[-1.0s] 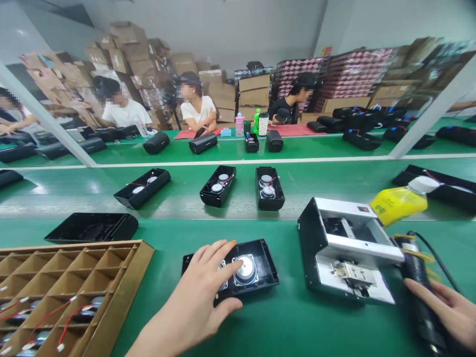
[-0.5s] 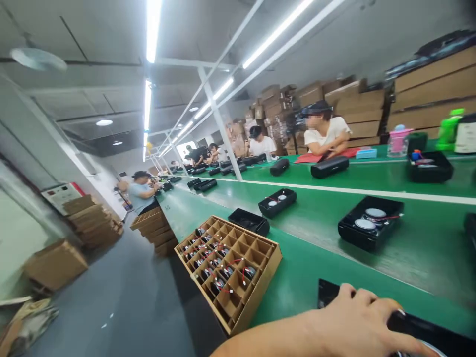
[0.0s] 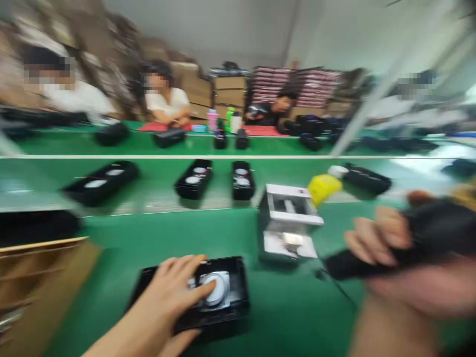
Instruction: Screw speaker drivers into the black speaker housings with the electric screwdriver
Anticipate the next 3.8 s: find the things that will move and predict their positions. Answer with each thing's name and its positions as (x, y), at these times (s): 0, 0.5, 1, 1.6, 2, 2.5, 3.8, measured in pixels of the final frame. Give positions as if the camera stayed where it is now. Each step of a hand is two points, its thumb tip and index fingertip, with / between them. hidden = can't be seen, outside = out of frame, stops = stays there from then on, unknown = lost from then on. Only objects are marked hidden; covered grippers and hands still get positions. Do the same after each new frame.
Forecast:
black electric screwdriver with yellow bands: (416, 238) (375, 207) (387, 217) (299, 221) (281, 220) (276, 219) (407, 219)
left hand: (197, 313)/(222, 284) (208, 303)/(233, 284) (221, 309)/(234, 278) (228, 298)/(231, 277) (233, 299)/(232, 277) (233, 298)/(231, 276) (214, 311)/(225, 277)
right hand: outside/(403, 200) (388, 219)/(329, 211) (429, 238)/(339, 193) (314, 217)/(265, 222) (300, 222)/(264, 232) (295, 225)/(262, 230) (462, 228)/(357, 193)

